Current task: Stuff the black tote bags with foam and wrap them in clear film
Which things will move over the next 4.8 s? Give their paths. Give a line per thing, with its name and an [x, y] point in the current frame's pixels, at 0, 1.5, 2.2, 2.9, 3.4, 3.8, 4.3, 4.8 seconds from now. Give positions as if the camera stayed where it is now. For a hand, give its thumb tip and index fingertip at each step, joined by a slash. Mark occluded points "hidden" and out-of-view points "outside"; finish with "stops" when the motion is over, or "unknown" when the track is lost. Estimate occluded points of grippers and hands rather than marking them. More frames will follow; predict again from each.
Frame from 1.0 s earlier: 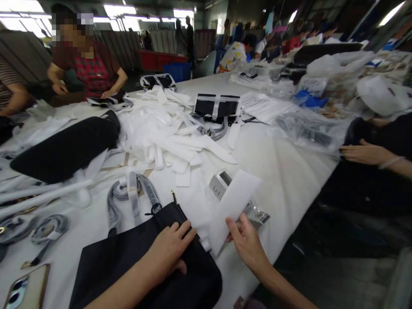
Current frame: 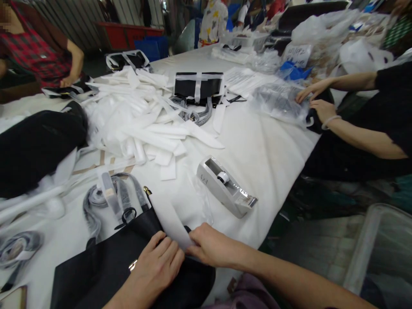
black tote bag with gold clasp: [129, 268] [149, 261] [147, 255] [153, 255] [143, 266] [137, 274] stops
white foam strip: [173, 223] [176, 218] [175, 215] [172, 215] [174, 228] stops
left hand: [182, 251]/[180, 260] [141, 229]/[145, 234] [154, 209]/[158, 190] [158, 223]/[160, 203] [157, 211]/[155, 207] [153, 224]/[158, 219] [160, 216]/[155, 220] [156, 206]/[150, 218]
right hand: [191, 251]/[199, 254] [184, 223]/[184, 231] [177, 226]/[178, 226] [174, 218]/[176, 229] [179, 226]/[178, 219] [179, 225]/[179, 220] [179, 225]/[178, 219] [178, 224]/[178, 226]

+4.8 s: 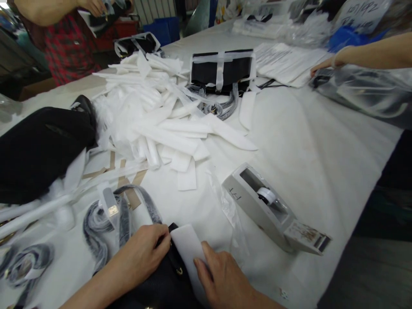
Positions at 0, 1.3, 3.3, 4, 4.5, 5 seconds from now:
black tote bag with gold clasp: [151, 292] [156, 282] [168, 238] [168, 238] [168, 238] [181, 245]
white foam strip: [192, 259] [192, 249] hidden hidden hidden hidden
left hand: [170, 233]/[163, 249] [181, 239]/[186, 224] unknown
right hand: [200, 258]/[198, 257] [196, 269]/[195, 259] [178, 154]/[176, 142] unknown

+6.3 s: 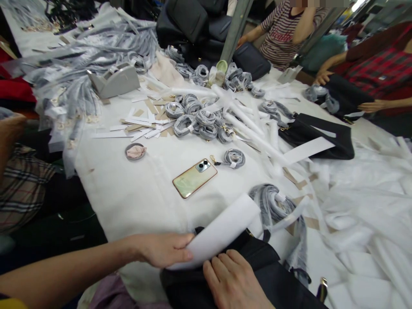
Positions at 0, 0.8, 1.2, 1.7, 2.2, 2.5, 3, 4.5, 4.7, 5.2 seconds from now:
black tote bag with gold clasp: [248, 279] [262, 280] [259, 279] [251, 275] outside outside outside outside outside outside
left hand: [195, 254]/[199, 255] [181, 265]/[190, 263] [206, 271]/[202, 262] [201, 253]/[203, 246] [203, 256]/[205, 242] [221, 281]/[235, 263] [218, 280]/[226, 251] outside outside outside
right hand: [210, 270]/[209, 278] [201, 286]/[211, 245] [201, 275]/[211, 239] [205, 233]/[211, 226] [214, 266]/[224, 237] [218, 276]/[229, 246] outside outside outside outside

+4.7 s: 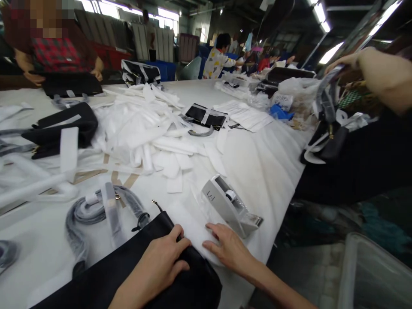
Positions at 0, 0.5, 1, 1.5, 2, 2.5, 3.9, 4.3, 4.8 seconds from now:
black tote bag with gold clasp: [138, 275] [142, 271] [138, 272] [138, 264] [140, 263] [147, 260] [135, 295] [127, 297] [126, 289]
white foam strip: [194, 233] [189, 238] [181, 236] [182, 235] [179, 226] [180, 229] [202, 240] [197, 224] [196, 218]
left hand: [184, 259]/[191, 248] [179, 266]/[183, 269] [161, 256]/[167, 253] [173, 264]/[185, 244] [172, 247]/[174, 223] [164, 225]/[162, 228] [189, 219]/[180, 224] [184, 212]/[183, 208] [178, 208]/[181, 200]
right hand: [206, 241]/[206, 225] [196, 246]/[204, 252] [194, 254]/[198, 262] [194, 254]/[199, 260] [179, 229]/[180, 237] [180, 235]/[184, 245] [204, 268]/[197, 256] [174, 254]/[169, 246] [171, 257]/[162, 237]

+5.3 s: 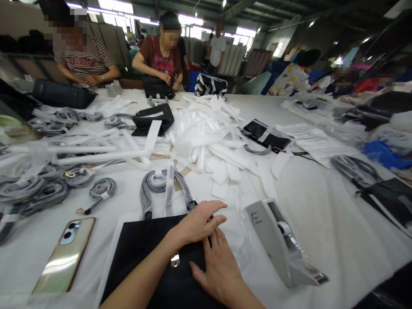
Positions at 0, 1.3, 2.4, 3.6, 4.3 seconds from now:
clear film strip: hidden [248, 256] [254, 246] [205, 287] [203, 279]
left hand: [223, 215]/[228, 206] [210, 308]/[228, 278] [210, 306]/[227, 279] [204, 303]/[218, 270] [153, 300]/[160, 286]
right hand: [196, 262]/[201, 227] [245, 257]/[245, 253] [270, 246]/[263, 246] [187, 280]/[180, 287] [175, 280]/[182, 301]

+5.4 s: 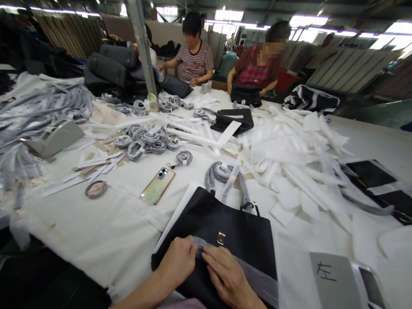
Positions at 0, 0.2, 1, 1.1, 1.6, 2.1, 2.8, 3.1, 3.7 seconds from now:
clear film strip: [229, 264] [231, 258] [231, 264] [229, 265] [231, 263] [214, 252] [216, 262] [215, 261] [212, 260]
left hand: [198, 243]/[196, 253] [194, 238]/[193, 250] [169, 216]/[169, 217] [170, 214]/[170, 210] [177, 231]/[181, 214] [210, 263]/[217, 244] [205, 260]/[226, 254] [211, 264]/[231, 258] [218, 273]/[232, 262]
right hand: [213, 267]/[202, 256] [210, 264]/[198, 249] [208, 264]/[197, 248] [208, 264]/[197, 248] [208, 266]/[197, 249] [206, 272]/[199, 258] [229, 281]/[216, 272] [253, 293]/[248, 288] [258, 277]/[251, 279]

